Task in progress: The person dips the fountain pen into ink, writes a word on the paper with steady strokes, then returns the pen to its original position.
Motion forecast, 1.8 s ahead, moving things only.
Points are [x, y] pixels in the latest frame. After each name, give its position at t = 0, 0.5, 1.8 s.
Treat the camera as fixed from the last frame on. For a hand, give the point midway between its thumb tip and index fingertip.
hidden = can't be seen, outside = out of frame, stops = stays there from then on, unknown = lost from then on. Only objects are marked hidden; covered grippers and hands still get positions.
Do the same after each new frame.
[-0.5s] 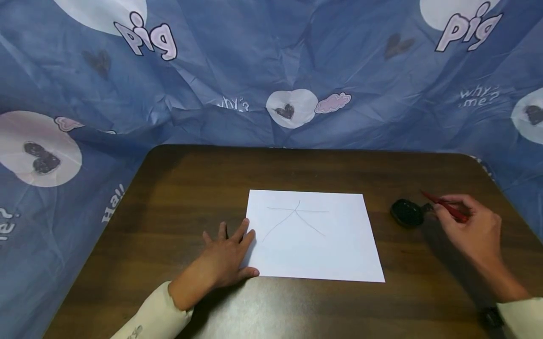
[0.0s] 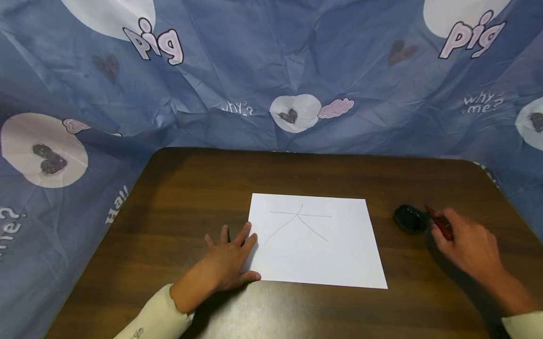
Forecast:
red fountain pen: [440, 222] [438, 230] [435, 232]
right hand: [423, 220] [422, 229] [417, 236]

